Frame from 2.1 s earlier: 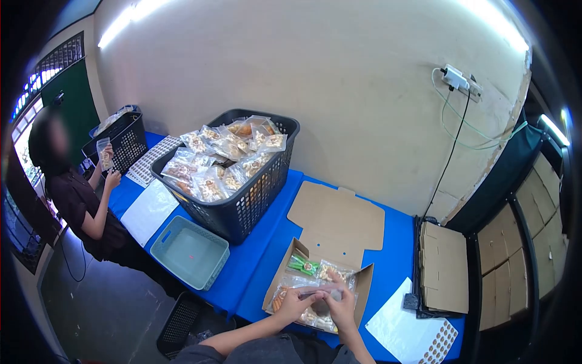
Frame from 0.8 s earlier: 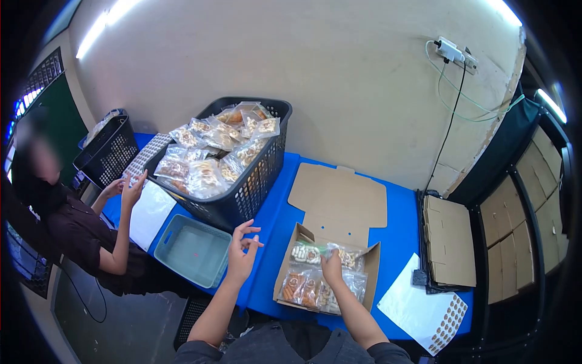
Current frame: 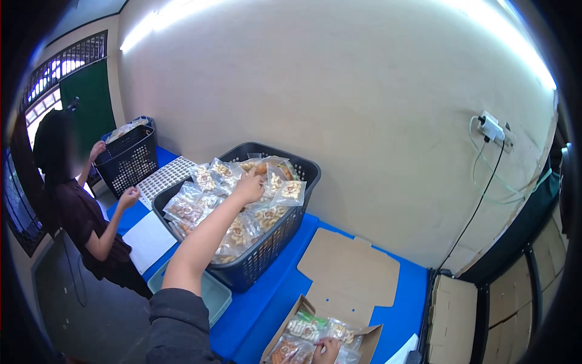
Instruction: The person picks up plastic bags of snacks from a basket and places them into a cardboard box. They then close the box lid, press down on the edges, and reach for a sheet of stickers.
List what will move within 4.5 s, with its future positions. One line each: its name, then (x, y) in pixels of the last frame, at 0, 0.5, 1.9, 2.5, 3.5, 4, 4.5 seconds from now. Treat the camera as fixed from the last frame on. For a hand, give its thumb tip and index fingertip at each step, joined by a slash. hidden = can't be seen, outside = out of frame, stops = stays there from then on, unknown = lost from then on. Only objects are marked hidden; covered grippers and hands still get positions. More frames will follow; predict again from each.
clear bag of orange snacks: (260, 168) (265, 163) (328, 356) (353, 362) outside outside outside
left hand: (265, 188)/(264, 183) (276, 154)/(274, 153) (317, 361)/(315, 340) (343, 360)/(346, 349) outside/(333, 353) outside/(342, 361) (331, 356)/(338, 358)
right hand: (321, 343)/(321, 345) (342, 343)/(340, 339) (333, 358)/(329, 354) (356, 359)/(353, 355) (338, 360)/(337, 356) (362, 357)/(358, 353) outside

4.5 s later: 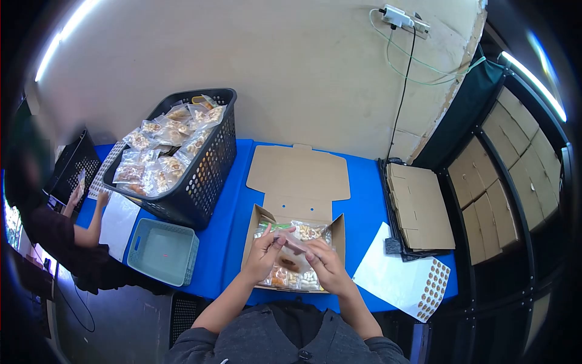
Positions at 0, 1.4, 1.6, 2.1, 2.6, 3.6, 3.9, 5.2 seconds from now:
clear bag of orange snacks: (292, 256) (304, 262) (290, 259) (280, 266) (308, 259) (298, 237) (300, 240) (304, 235)
left hand: (283, 238)/(294, 241) (283, 252)/(290, 240) (284, 261)/(284, 242) (266, 261)/(278, 256) (293, 267)/(296, 257) (281, 249)/(279, 232) (282, 249)/(280, 230) (237, 200)/(234, 176)
right hand: (307, 256)/(299, 249) (322, 245)/(311, 242) (302, 251)/(295, 241) (280, 260)/(282, 251) (341, 237)/(336, 237) (324, 237)/(322, 232) (324, 242)/(331, 227) (324, 253)/(334, 238)

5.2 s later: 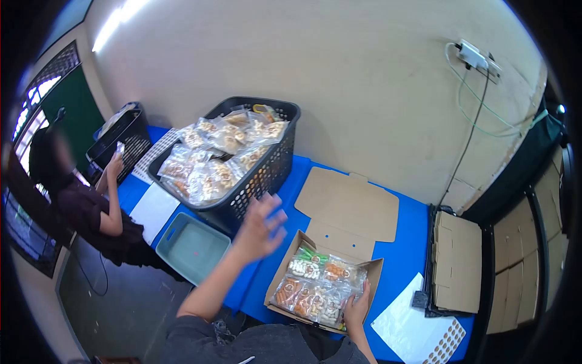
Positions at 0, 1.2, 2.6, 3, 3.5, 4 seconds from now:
clear bag of brown snacks: (178, 165) (166, 161) (335, 278) (339, 295) (332, 302) (337, 303)
left hand: (281, 231)/(283, 211) (171, 164)/(175, 158) (316, 290)/(311, 283) (334, 303)/(332, 285) (325, 303)/(325, 295) (331, 309)/(326, 302)
right hand: (353, 296)/(367, 283) (364, 299)/(377, 286) (371, 289)/(366, 283) (342, 299)/(354, 281) (343, 303)/(348, 285) (337, 305)/(345, 290)

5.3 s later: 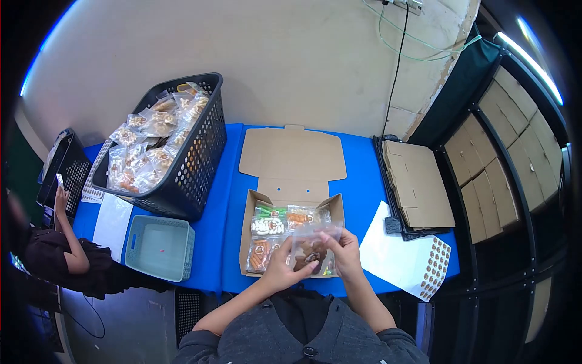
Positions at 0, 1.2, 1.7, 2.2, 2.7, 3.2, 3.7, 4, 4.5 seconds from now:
clear bag of brown snacks: (311, 251) (293, 244) (300, 249) (289, 258) (309, 233) (294, 233) (290, 244) stops
left hand: (313, 265)/(309, 243) (298, 253)/(295, 240) (296, 249)/(300, 243) (276, 253)/(281, 252) (297, 263)/(312, 252) (283, 222)/(273, 205) (234, 198)/(236, 195) (248, 196)/(254, 200) (257, 188)/(251, 181)
right hand: (322, 239)/(320, 233) (291, 249)/(287, 234) (302, 246)/(307, 243) (304, 250)/(294, 252) (348, 222)/(338, 218) (317, 233)/(327, 225) (354, 205)/(351, 207) (340, 189)/(330, 196) (344, 180)/(331, 183)

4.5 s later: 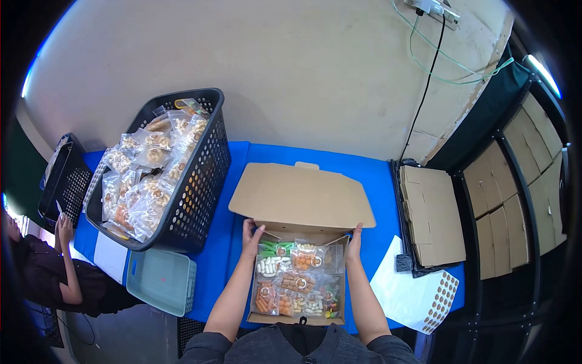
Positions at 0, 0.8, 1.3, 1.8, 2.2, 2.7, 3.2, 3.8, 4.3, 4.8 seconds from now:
cardboard box with hinged lid: (297, 278) (300, 283) (302, 284) (300, 285) (303, 275) (309, 261) (312, 254) stops
left hand: (263, 227)/(256, 217) (267, 258)/(258, 237) (266, 279)/(260, 258) (251, 308)/(244, 290) (265, 304)/(255, 285) (257, 291)/(259, 286) (257, 285)/(258, 279) (255, 283)/(261, 282) (259, 284)/(262, 278) (265, 287)/(262, 279)
right hand: (359, 223)/(344, 221) (350, 263)/(349, 254) (358, 279)/(356, 271) (342, 295)/(349, 279) (340, 283)/(349, 268) (303, 311)/(299, 291) (316, 299)/(317, 281) (315, 300)/(316, 284) (315, 301)/(316, 287) (316, 301)/(316, 292)

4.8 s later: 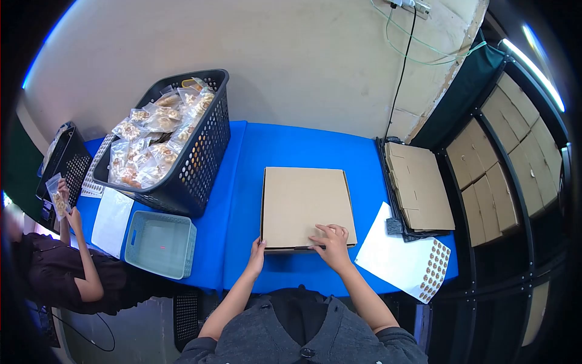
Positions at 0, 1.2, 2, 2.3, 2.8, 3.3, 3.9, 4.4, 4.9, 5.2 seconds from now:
left hand: (264, 240)/(260, 237) (269, 235)/(263, 231) (258, 232)/(252, 222) (256, 236)/(253, 224) (266, 238)/(262, 227) (272, 239)/(263, 229) (289, 223)/(280, 210) (280, 239)/(266, 224) (275, 216)/(264, 208) (293, 227)/(269, 213)
right hand: (313, 248)/(312, 239) (314, 242)/(315, 229) (309, 241)/(309, 223) (387, 245)/(393, 238) (394, 265)/(403, 259) (403, 258)/(411, 252) (424, 279)/(431, 282) (424, 279)/(430, 282) (427, 279)/(430, 279) (420, 277)/(425, 280)

